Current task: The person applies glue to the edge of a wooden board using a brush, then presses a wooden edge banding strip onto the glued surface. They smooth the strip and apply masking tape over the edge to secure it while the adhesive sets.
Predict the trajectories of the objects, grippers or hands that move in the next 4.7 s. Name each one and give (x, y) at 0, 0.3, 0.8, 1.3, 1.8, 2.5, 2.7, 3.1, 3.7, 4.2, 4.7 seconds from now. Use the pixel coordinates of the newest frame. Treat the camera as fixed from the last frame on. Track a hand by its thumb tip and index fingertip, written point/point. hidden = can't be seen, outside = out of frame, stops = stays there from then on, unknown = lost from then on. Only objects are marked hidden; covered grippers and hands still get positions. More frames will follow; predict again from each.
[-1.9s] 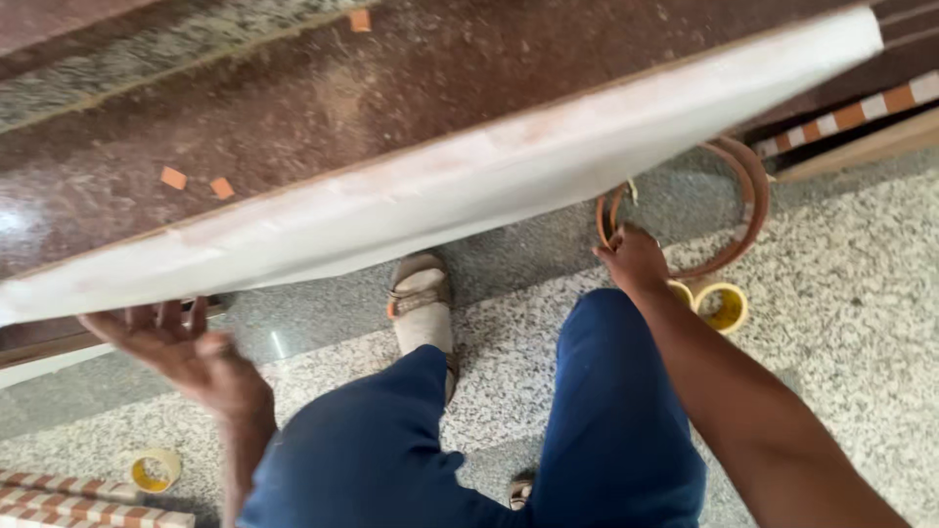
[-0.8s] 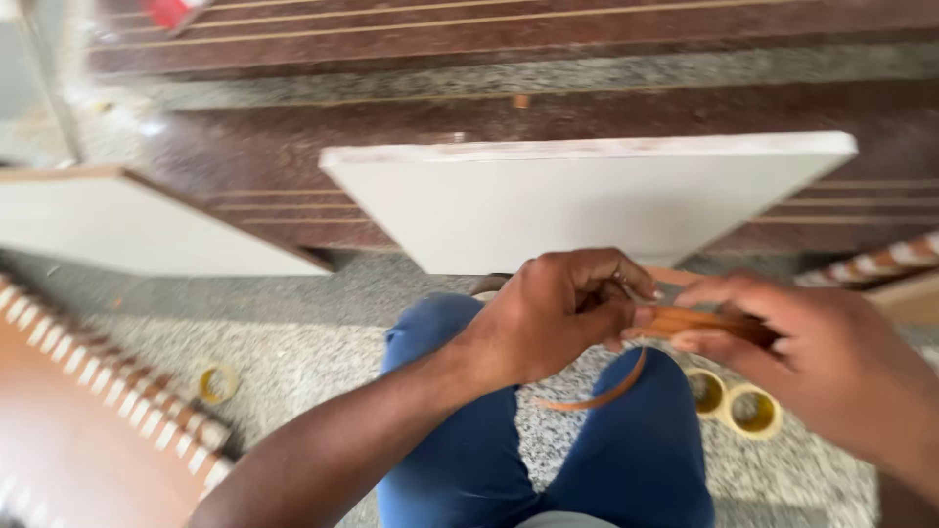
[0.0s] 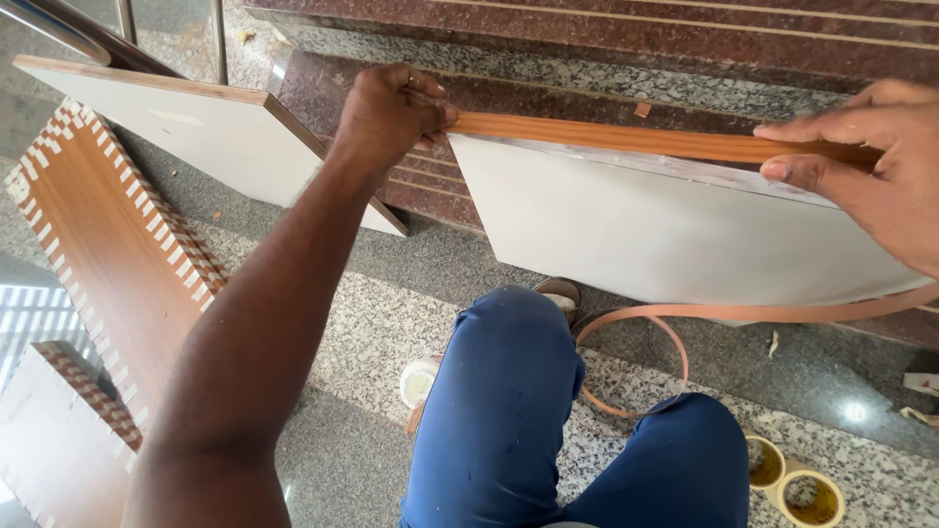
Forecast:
orange wood-grain edge banding strip: (690, 145) (685, 150) (680, 177) (675, 171) (662, 178) (685, 185) (681, 183) (677, 183) (698, 184) stops
left hand: (445, 110)/(438, 103) (442, 116)/(441, 105) (450, 127)/(453, 121) (458, 133)/(458, 120) (455, 143)/(462, 127) (440, 133)/(444, 110) (435, 132)/(439, 106) (436, 134)/(443, 106) (443, 142)/(449, 121) (424, 116)/(427, 83) (455, 122)/(454, 93)
right hand: (765, 175)/(768, 137) (770, 192)/(771, 158) (774, 217)/(773, 185) (790, 214)/(790, 180) (785, 228)/(800, 189) outside outside outside (683, 267)/(703, 161) (480, 204)/(483, 115) (477, 197)/(484, 114)

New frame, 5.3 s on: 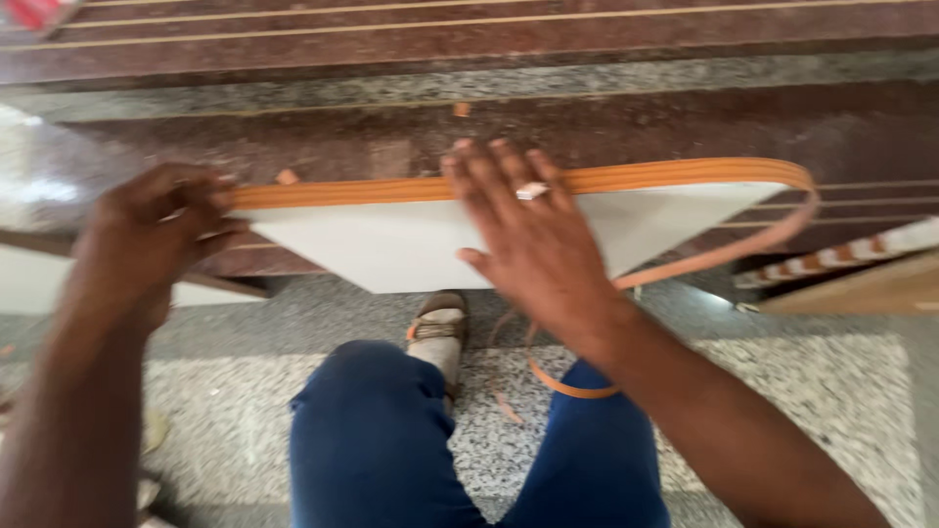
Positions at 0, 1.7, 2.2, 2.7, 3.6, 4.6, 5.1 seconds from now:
orange wood-grain edge banding strip: (506, 186) (505, 166) (513, 189) stops
masking tape roll with yellow core: (674, 399) (674, 399) (674, 399) (667, 394) (335, 305) (314, 300) (299, 292)
right hand: (461, 258)/(460, 164) (811, 187)/(840, 169) (800, 351)/(793, 352) (664, 418)/(663, 417) (399, 323)/(371, 270) (393, 329)/(406, 307) (307, 193)/(330, 187)

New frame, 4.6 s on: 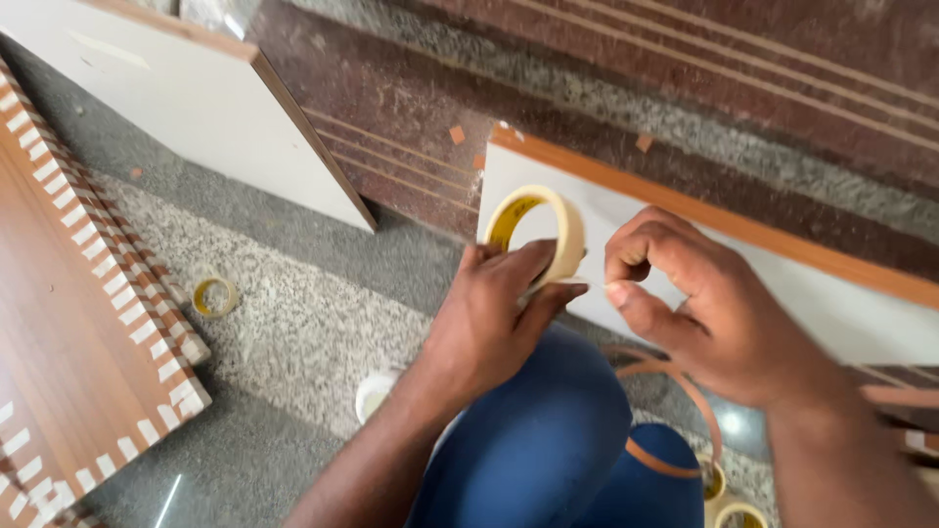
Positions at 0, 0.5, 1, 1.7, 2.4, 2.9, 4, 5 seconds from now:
white laminated wooden board: (719, 264) (719, 264) (719, 264) (719, 264) (650, 291) (646, 276) (635, 266) (588, 266)
masking tape roll with yellow core: (534, 239) (468, 222) (443, 202) (444, 219) (466, 216) (431, 255) (357, 183) (299, 267)
left hand: (577, 290)/(567, 261) (481, 215)/(490, 247) (466, 192)/(483, 219) (476, 197)/(486, 240) (500, 218)/(482, 214) (439, 237)/(456, 266) (429, 200)/(401, 172) (413, 288)/(402, 267)
right hand: (605, 301)/(613, 286) (527, 137)/(547, 140) (499, 123)/(511, 124) (496, 131)/(499, 159) (474, 186)/(509, 169) (479, 193)/(465, 150) (468, 199)/(467, 133) (460, 179)/(467, 137)

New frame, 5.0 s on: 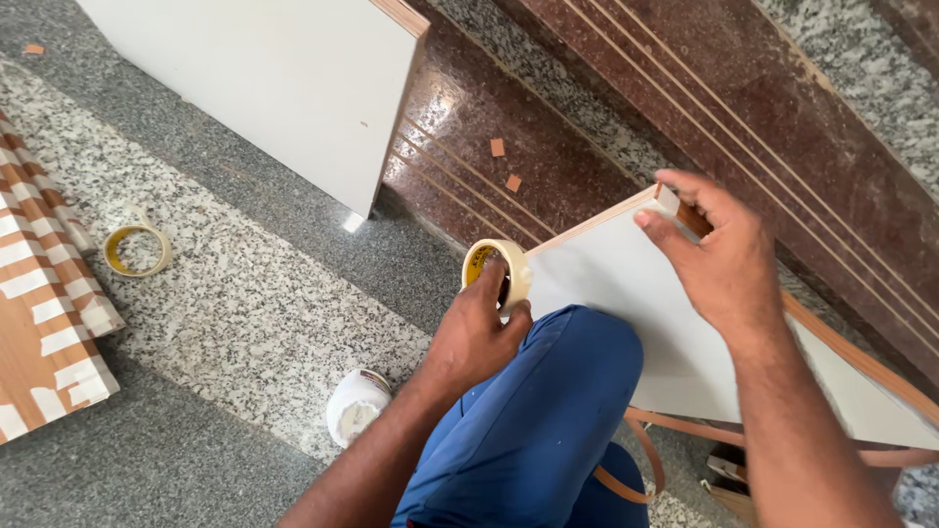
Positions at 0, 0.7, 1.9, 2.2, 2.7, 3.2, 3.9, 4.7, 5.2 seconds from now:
white laminated wooden board: (712, 337) (770, 391) (746, 386) (746, 386) (746, 386) (755, 391) (734, 388) (734, 388) (754, 403)
masking tape roll with yellow core: (496, 277) (627, 244) (614, 310) (622, 300) (598, 299) (575, 295) (645, 345) (618, 321) (599, 394)
left hand: (523, 305)/(507, 275) (658, 302)/(643, 231) (637, 311)/(616, 339) (629, 308)/(627, 332) (615, 276)/(601, 317) (575, 277)/(577, 312) (660, 341)/(647, 371) (635, 306)/(616, 340) (624, 352)/(626, 388)
right hand: (639, 217)/(659, 177) (651, 261)/(662, 224) (673, 245)/(668, 249) (677, 243)/(675, 239) (631, 232)/(609, 230) (610, 270)/(650, 258) (708, 280)/(707, 285) (679, 268)/(653, 284) (650, 298)/(690, 275)

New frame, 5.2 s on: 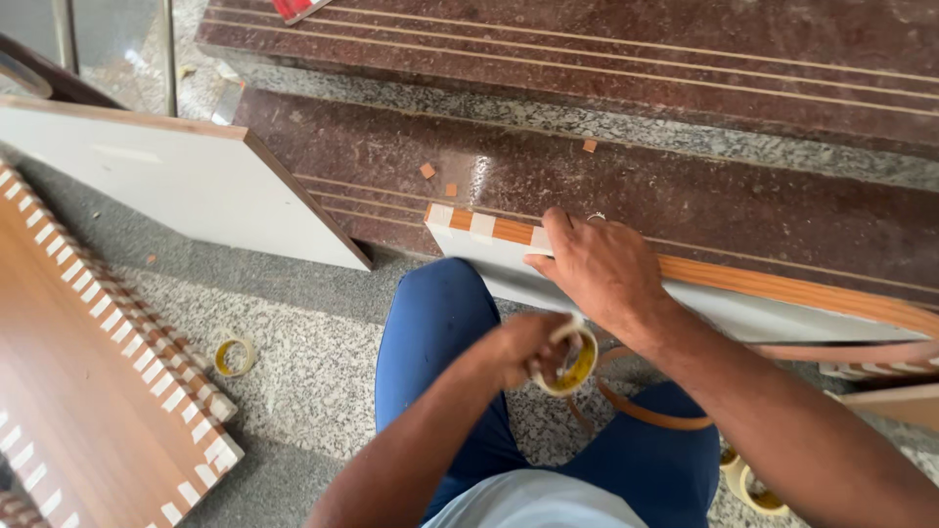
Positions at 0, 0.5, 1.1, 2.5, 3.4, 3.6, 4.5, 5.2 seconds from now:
white laminated wooden board: (675, 301) (648, 301) (614, 298) (614, 323) stops
masking tape roll with yellow core: (565, 358) (556, 343) (543, 323) (551, 333) (557, 319) (559, 315) (615, 328) (611, 338)
left hand: (570, 311)/(586, 341) (580, 318)/(580, 324) (567, 335)/(559, 339) (569, 334)/(568, 349) (558, 292)/(566, 330) (558, 291)/(570, 328) (642, 352)/(636, 365) (618, 316)/(626, 350)
right hand: (532, 263)/(562, 225) (519, 283)/(524, 238) (538, 255)/(554, 233) (564, 281)/(573, 281) (567, 273)/(584, 268) (555, 292)/(579, 274) (638, 294)/(649, 292) (620, 283)/(609, 272)

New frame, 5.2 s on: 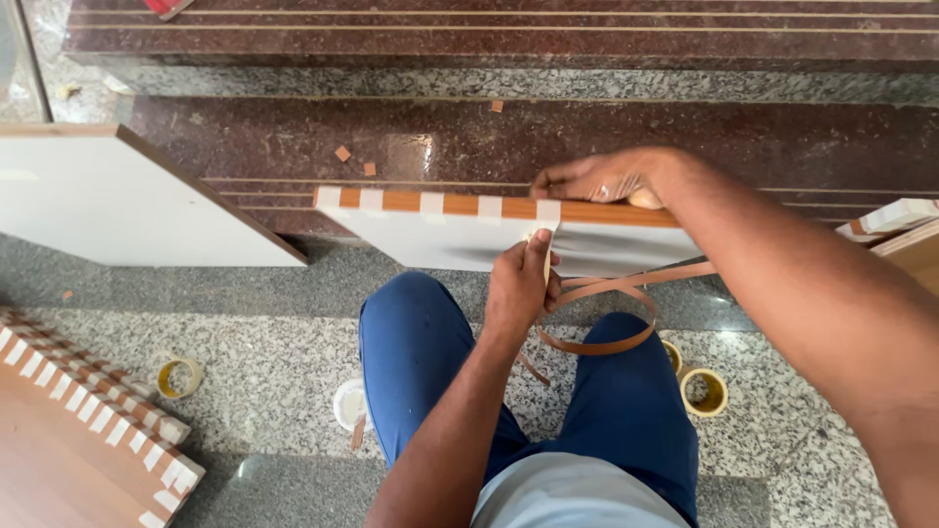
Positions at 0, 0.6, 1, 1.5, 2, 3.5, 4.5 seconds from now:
masking tape roll with yellow core: (541, 257) (538, 255) (537, 252) (554, 265) (574, 259) (574, 249) (574, 250)
left hand: (543, 232)/(558, 266) (537, 226)/(553, 261) (525, 230)/(551, 260) (577, 284)/(581, 269) (589, 268)/(599, 294) (581, 244)/(596, 275) (582, 250)/(600, 281)
right hand: (541, 203)/(533, 201) (534, 223)/(544, 205) (531, 227)/(558, 192) (547, 224)/(549, 163) (586, 204)/(605, 202) (582, 172)/(587, 170) (584, 164)/(589, 165)

